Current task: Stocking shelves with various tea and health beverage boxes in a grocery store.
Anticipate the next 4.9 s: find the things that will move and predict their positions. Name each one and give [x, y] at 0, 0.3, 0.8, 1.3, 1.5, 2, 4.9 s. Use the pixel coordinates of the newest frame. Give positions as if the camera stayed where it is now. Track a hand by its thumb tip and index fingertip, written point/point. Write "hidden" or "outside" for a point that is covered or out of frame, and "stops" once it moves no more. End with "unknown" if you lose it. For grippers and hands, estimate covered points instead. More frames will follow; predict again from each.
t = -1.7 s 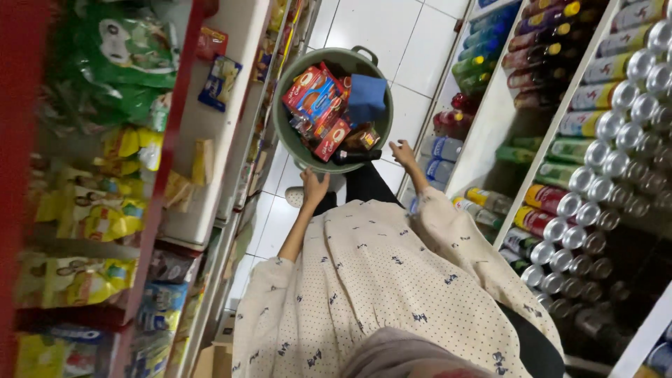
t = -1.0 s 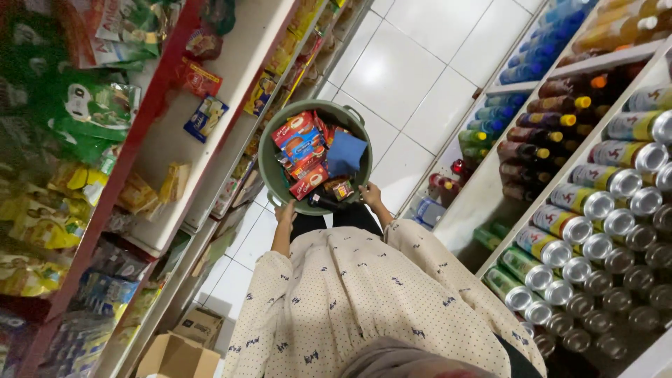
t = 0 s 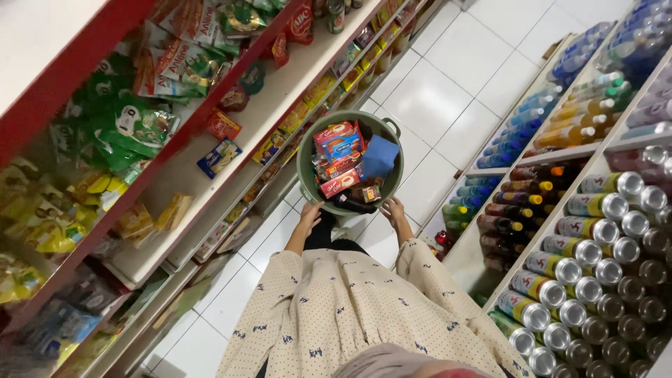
green basin filled with packages: [350, 163] [361, 143] [349, 164] stops
blue cloth: [379, 156] [390, 135] [337, 149] stops
left hand: [324, 202]/[312, 198] [330, 195]/[323, 191] [187, 203]/[178, 194] outside outside outside [97, 259]/[117, 240]
right hand: [386, 198]/[387, 193] [391, 182]/[389, 181] [422, 146]/[429, 142] outside outside outside [424, 111]/[416, 107]

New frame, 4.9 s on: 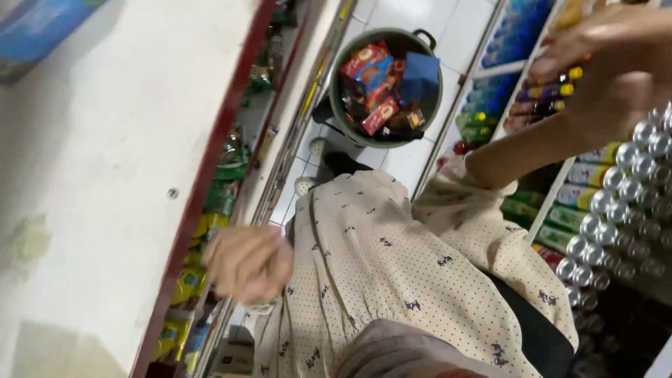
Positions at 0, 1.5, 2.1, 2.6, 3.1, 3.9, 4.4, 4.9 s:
blue cloth: [421, 78] [405, 116] [337, 137] [309, 221] [276, 300] outside outside outside
left hand: [277, 258]/[274, 235] [370, 116]/[376, 109] [333, 157]/[309, 126] [296, 228]/[283, 213] [283, 349]/[293, 312] outside outside outside
right hand: outside [414, 119]/[409, 98] [369, 137]/[360, 99] [323, 162]/[313, 156] [320, 244]/[278, 245] outside outside outside

